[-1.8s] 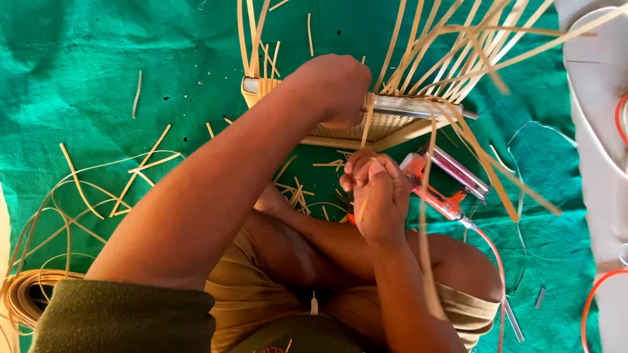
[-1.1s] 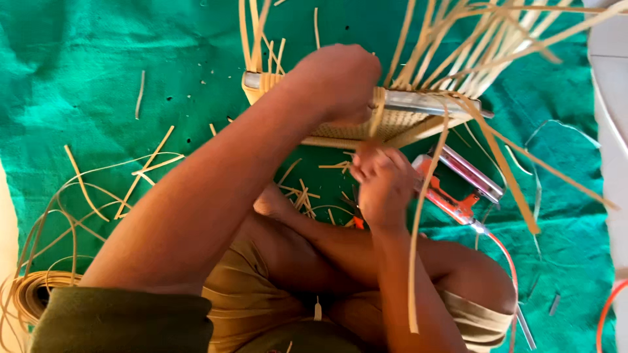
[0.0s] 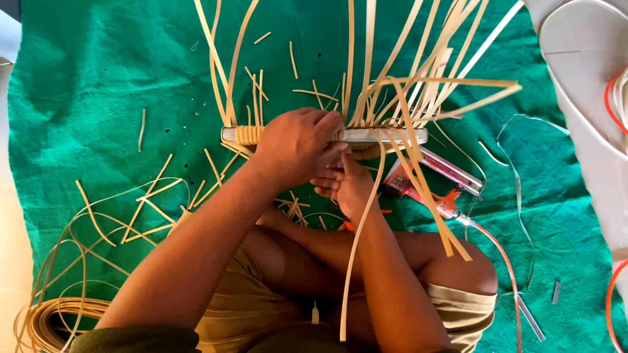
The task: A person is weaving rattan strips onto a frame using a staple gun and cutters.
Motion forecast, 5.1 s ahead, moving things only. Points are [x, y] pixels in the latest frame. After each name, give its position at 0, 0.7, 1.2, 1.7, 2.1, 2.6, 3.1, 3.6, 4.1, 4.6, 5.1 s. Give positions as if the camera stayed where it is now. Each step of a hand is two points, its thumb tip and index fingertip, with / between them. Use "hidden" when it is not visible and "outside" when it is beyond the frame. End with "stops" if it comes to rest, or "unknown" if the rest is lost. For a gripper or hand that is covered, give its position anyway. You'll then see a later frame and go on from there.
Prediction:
metal frame with woven rattan: [348, 137] [343, 148] [344, 145] [342, 146] [343, 145] [342, 144] [342, 144] [341, 147] [343, 146] [352, 141] [340, 140]
rattan strip: [341, 147] [337, 158] [334, 174] [339, 169] [339, 171] [341, 170] [329, 175] [336, 169] [342, 174] [356, 170] [338, 150]
right hand: [344, 150]/[324, 164] [342, 155]/[331, 153] [335, 168]/[329, 173] [340, 155]/[338, 166] [327, 162]/[331, 176] [345, 157]/[342, 167] [340, 150]/[332, 159] [345, 150]/[340, 163] [347, 168]/[347, 171] [366, 188]/[366, 208] [347, 148]/[338, 163]

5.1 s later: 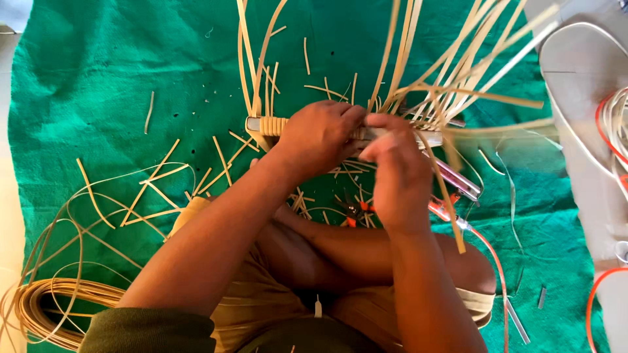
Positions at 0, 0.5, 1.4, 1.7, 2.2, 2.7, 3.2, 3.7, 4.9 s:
metal frame with woven rattan: [361, 134] [362, 119] [343, 129] [344, 135] [334, 137] [338, 150] [335, 151] [343, 149] [336, 137]
orange pneumatic staple gun: [447, 188] [447, 188] [451, 173] [451, 178] [435, 176] [435, 157] [428, 148] [422, 138] [439, 143]
rattan strip: [365, 142] [364, 129] [361, 193] [354, 196] [343, 194] [344, 208] [346, 210] [345, 208] [341, 195]
left hand: [360, 147]/[361, 125] [356, 130]/[354, 103] [360, 141]/[361, 158] [362, 148]/[361, 164] [351, 150]/[355, 159] [360, 164]/[348, 185] [361, 165]/[371, 168] [360, 163]/[351, 185] [361, 151]/[360, 168]
right hand: [376, 140]/[363, 155] [362, 144]/[356, 165] [394, 167]/[402, 178] [389, 188]/[394, 180] [422, 187]/[436, 180] [438, 189]/[473, 182] [439, 179]/[460, 162] [439, 170]/[430, 136] [432, 175]/[436, 140]

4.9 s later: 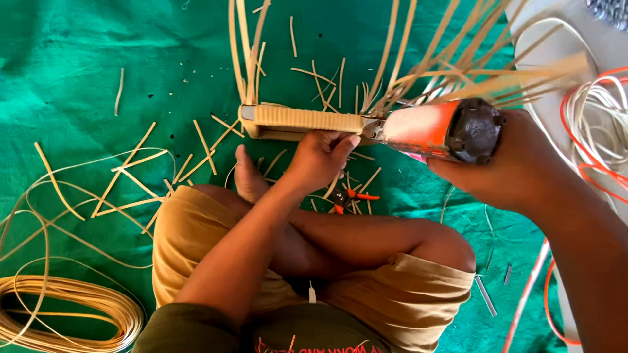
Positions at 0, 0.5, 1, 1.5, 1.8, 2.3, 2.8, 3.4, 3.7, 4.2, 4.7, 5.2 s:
metal frame with woven rattan: [329, 124] [329, 121] [331, 114] [336, 110] [338, 112] [336, 113] [336, 116] [346, 116] [349, 106] [349, 105] [344, 108] [343, 110]
orange pneumatic staple gun: [440, 131] [429, 120] [421, 101] [478, 112] [442, 171] [394, 159] [407, 170] [410, 174] stops
orange-handled cutters: [344, 198] [344, 198] [344, 198] [344, 198] [344, 198] [344, 198] [344, 198] [352, 192] [356, 189] [365, 182] [352, 211] [357, 201]
rattan strip: [334, 182] [334, 181] [338, 173] [335, 166] [334, 167] [330, 168] [356, 169] [372, 158] [372, 158] [382, 41] [375, 40] [385, 57]
left hand: [354, 138]/[352, 155] [354, 136]/[356, 150] [354, 129]/[345, 148] [354, 123]/[343, 144] [353, 126]/[341, 148] [351, 130]/[350, 137] [368, 131]/[364, 133] [353, 133]/[347, 128] [357, 121]/[362, 76] [376, 58]/[340, 71] [375, 47]/[355, 71] [374, 75]/[357, 84]
right hand: [429, 163]/[432, 128] [432, 151]/[439, 130] [423, 129]/[445, 110] [481, 137]/[516, 117] [438, 189]/[412, 171] [396, 179]/[401, 166] [371, 146]/[378, 154] [339, 181]/[345, 179] [354, 198]/[354, 195] [361, 171]/[362, 147] [375, 179]/[346, 181] [360, 216]/[335, 194]

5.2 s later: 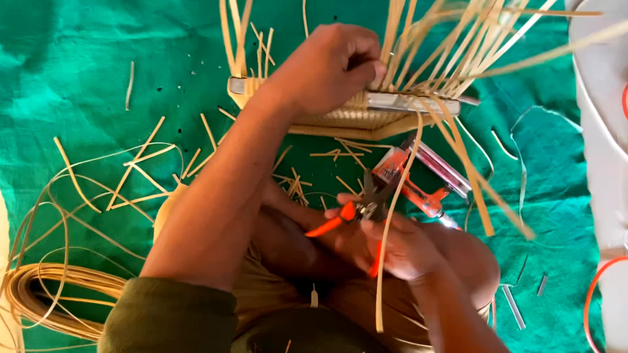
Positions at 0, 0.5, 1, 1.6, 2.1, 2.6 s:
metal frame with woven rattan: [345, 110] [343, 121] [338, 122] [343, 119] [381, 122] [360, 111]
orange-handled cutters: [363, 209] [408, 131] [403, 125] [382, 171] [363, 204] hidden
rattan strip: [389, 49] [376, 53] [377, 51] [377, 46] hidden hidden
left hand: [381, 69]/[361, 81] [380, 70]/[360, 90] [382, 71]/[363, 93] [385, 65]/[363, 86] [378, 113]/[359, 123] [365, 121]/[369, 101]
right hand: [364, 227]/[341, 199] [411, 152]/[414, 161] [404, 145]/[415, 154] [368, 181]/[375, 155] [355, 187]/[356, 181] [365, 152]/[353, 150]

